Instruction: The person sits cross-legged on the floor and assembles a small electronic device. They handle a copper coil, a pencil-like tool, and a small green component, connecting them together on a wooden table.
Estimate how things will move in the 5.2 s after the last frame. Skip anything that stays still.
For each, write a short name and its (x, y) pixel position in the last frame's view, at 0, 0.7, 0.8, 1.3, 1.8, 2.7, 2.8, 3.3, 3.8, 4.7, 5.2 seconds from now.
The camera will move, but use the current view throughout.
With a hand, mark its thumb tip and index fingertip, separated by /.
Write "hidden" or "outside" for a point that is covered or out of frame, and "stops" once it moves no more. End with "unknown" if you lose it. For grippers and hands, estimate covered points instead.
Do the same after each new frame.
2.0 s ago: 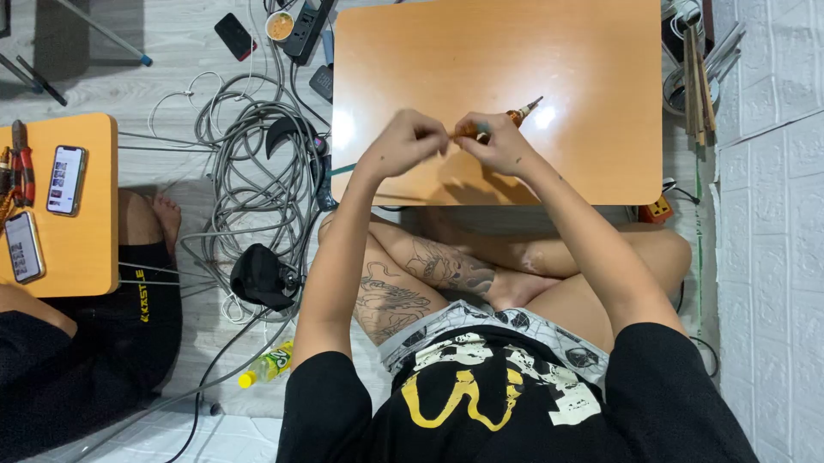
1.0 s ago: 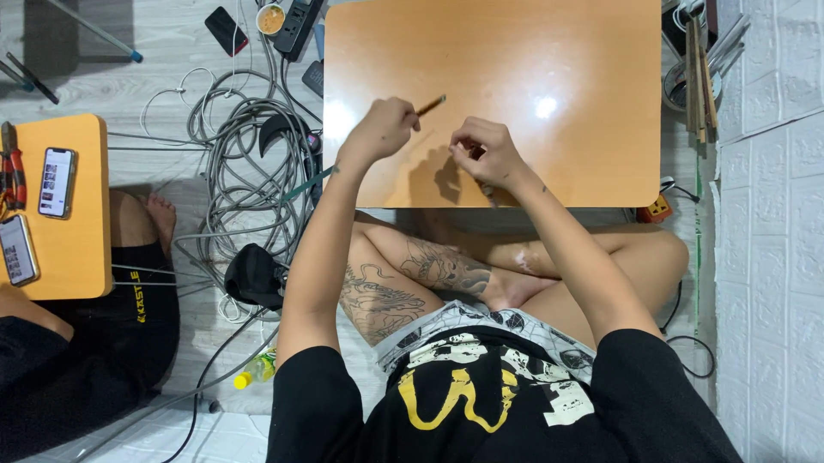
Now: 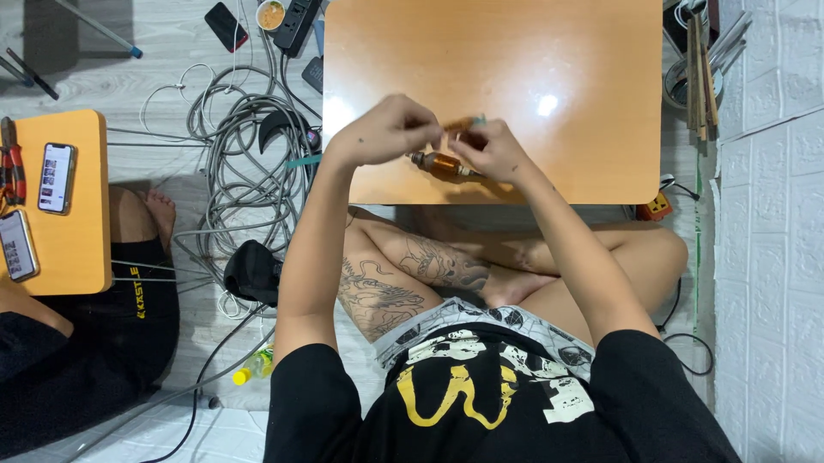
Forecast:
copper-wound motor armature: (445, 165) (444, 164) (451, 153) (528, 113) (542, 100) (531, 116) (529, 116) (538, 153) (582, 126) (545, 82) (546, 84)
green blade wrapped with copper wire: (389, 141) (378, 86) (364, 86) (310, 97) (284, 112) (153, 126) (154, 125) (117, 131) (145, 185) (126, 220) (173, 204)
left hand: (440, 134)/(436, 154) (397, 49)/(402, 71) (382, 43)/(387, 64) (307, 40)/(320, 41) (263, 50)/(279, 74) (92, 51)/(115, 84) (90, 53)/(114, 82) (42, 59)/(68, 87) (81, 129)/(104, 142) (64, 164)/(87, 189) (146, 142)/(166, 162)
right hand: (451, 144)/(450, 148) (428, 187)/(416, 142) (423, 171)/(422, 147) (511, 129)/(513, 100) (523, 116)/(518, 91) (531, 125)/(528, 102) (533, 127)/(526, 110) (537, 167)/(521, 142) (585, 147)/(566, 115) (540, 93)/(559, 62) (540, 100)/(559, 66)

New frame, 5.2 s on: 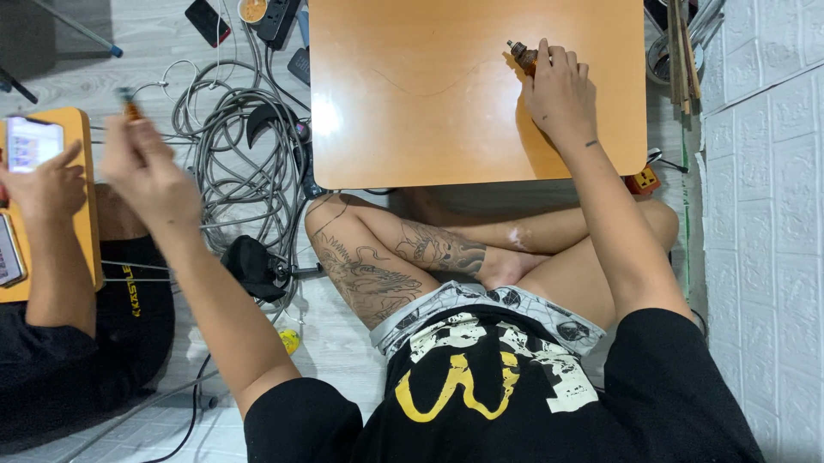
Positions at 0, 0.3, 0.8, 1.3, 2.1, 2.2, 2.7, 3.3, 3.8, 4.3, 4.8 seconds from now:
green blade wrapped with copper wire: (165, 186) (282, 130) (379, 64) (387, 30) (372, 14) (371, 16) (372, 28) (370, 20) (383, 29) (371, 20) (378, 36)
left hand: (135, 122)/(155, 144) (314, 88)/(321, 96) (431, 33)/(423, 33) (442, 24)/(429, 29) (421, 23)/(418, 30) (425, 31)/(421, 38) (416, 16)/(419, 5) (418, 16)/(421, 17) (434, 47)/(418, 62) (415, 14)/(417, 21) (432, 28)/(427, 42)
right hand: (526, 77)/(543, 41) (479, 90)/(473, 43) (435, 34)/(443, 41) outside (437, 26)/(439, 27) (442, 17)/(445, 21) (435, 42)/(436, 41) (437, 40)/(433, 39) (441, 26)/(444, 24) (437, 49)/(435, 45) (443, 27)/(445, 24)

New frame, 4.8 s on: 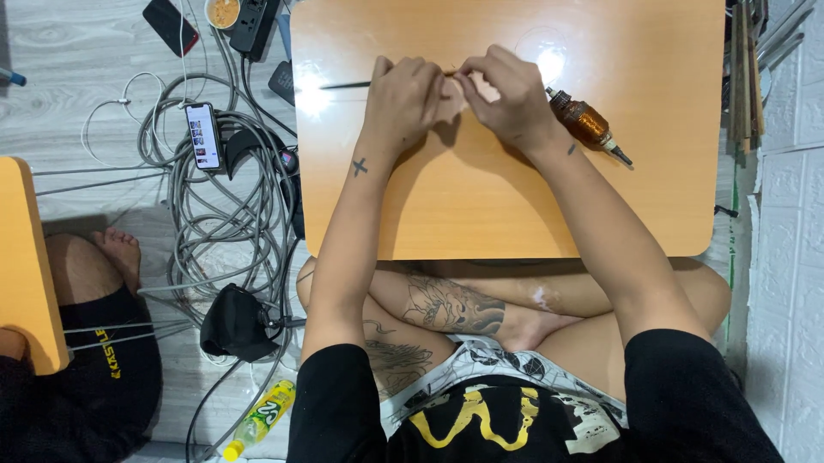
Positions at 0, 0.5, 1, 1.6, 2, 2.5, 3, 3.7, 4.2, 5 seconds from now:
green blade wrapped with copper wire: (371, 84) (358, 57) (362, 61) (365, 62) (352, 69) (379, 69) (362, 74) (388, 76) (366, 74) (386, 64)
left hand: (442, 74)/(435, 88) (418, 49)/(422, 49) (439, 75)/(442, 66) (450, 88)/(446, 86) (421, 47)/(422, 39) (448, 90)/(441, 91) (432, 58)/(420, 64) (451, 104)/(422, 114) (429, 66)/(422, 70) (435, 83)/(429, 88)
right hand: (458, 76)/(460, 73) (451, 98)/(453, 98) (465, 91)/(449, 78) (464, 67)/(466, 68) (442, 103)/(444, 106) (463, 66)/(463, 67) (444, 92)/(442, 81) (464, 65)/(461, 70) (449, 97)/(444, 94) (463, 77)/(457, 77)

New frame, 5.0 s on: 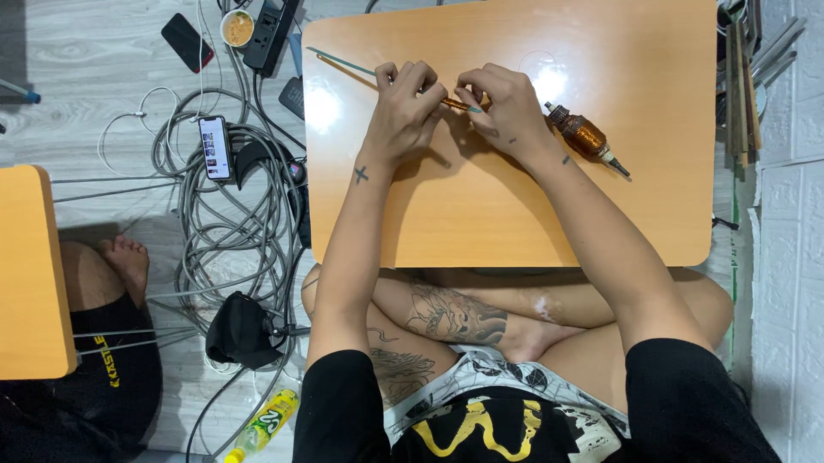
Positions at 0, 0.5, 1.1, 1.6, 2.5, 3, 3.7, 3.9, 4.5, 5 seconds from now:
green blade wrapped with copper wire: (394, 80) (385, 83) (373, 86) (381, 83) (389, 83) (376, 86) (385, 85) (373, 91) (387, 84) (371, 92)
left hand: (440, 98)/(434, 102) (456, 108)/(439, 115) (431, 78)/(428, 86) (458, 112)/(443, 117) (455, 120)/(442, 123) (436, 76)/(432, 82) (451, 113)/(433, 120) (440, 83)/(428, 93) (447, 117)/(426, 124) (436, 77)/(424, 91)
right hand: (466, 92)/(461, 92) (471, 77)/(471, 76) (452, 110)/(456, 111) (468, 82)/(470, 84) (459, 93)/(461, 89) (458, 103)/(458, 104) (465, 86)/(466, 86) (458, 103)/(462, 106) (461, 91)/(464, 93) (456, 102)/(458, 104)

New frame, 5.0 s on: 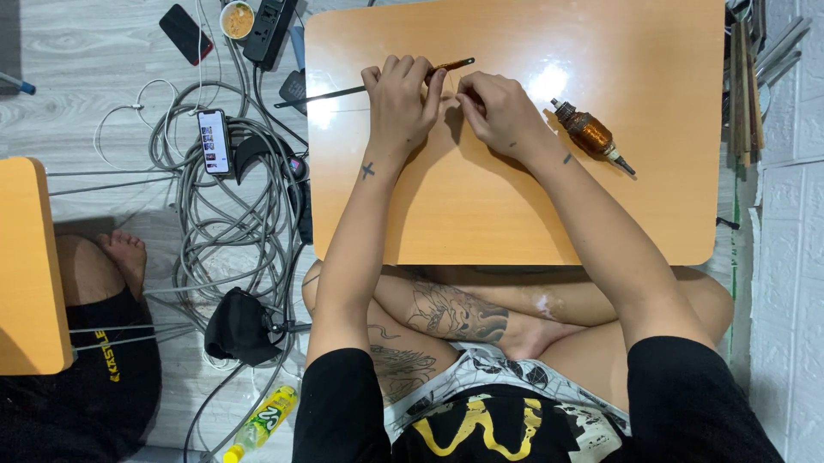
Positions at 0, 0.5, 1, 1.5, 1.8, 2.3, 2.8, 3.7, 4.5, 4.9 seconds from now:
green blade wrapped with copper wire: (375, 85) (389, 74) (375, 89) (381, 85) (392, 79) (390, 85) (381, 90) (398, 82) (386, 84) (400, 106)
left hand: (441, 71)/(429, 85) (453, 115)/(438, 117) (438, 68)/(429, 81) (444, 80)/(434, 91) (458, 108)/(430, 117) (460, 97)/(438, 108) (441, 73)/(437, 79) (459, 96)/(443, 103) (458, 103)/(443, 104) (457, 73)/(443, 81)
right hand: (461, 96)/(463, 99) (469, 84)/(469, 82) (461, 103)/(463, 101) (462, 91)/(460, 89) (464, 87)/(466, 90) (468, 90)/(467, 87) (469, 92)/(473, 93) (473, 82)/(475, 82) (477, 93)/(481, 94) (479, 87)/(488, 101)

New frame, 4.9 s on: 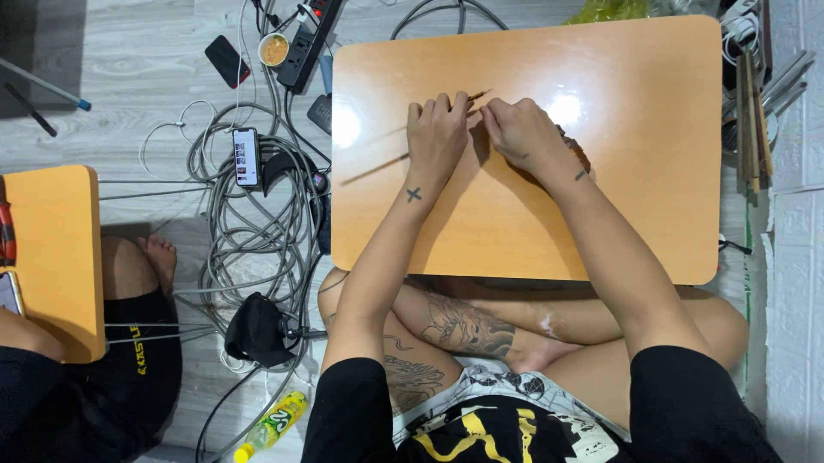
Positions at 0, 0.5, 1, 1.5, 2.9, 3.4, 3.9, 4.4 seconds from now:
left hand: (470, 100)/(457, 107) (466, 97)/(455, 108) (485, 105)/(471, 110) (474, 135)/(461, 143) (473, 136)/(466, 131) (481, 132)/(468, 127) stops
right hand: (490, 113)/(498, 125) (486, 119)/(502, 127) (494, 112)/(502, 131) (491, 120)/(484, 122) (492, 129)/(485, 125) (310, 297)/(308, 280) (272, 373)/(301, 363) unknown

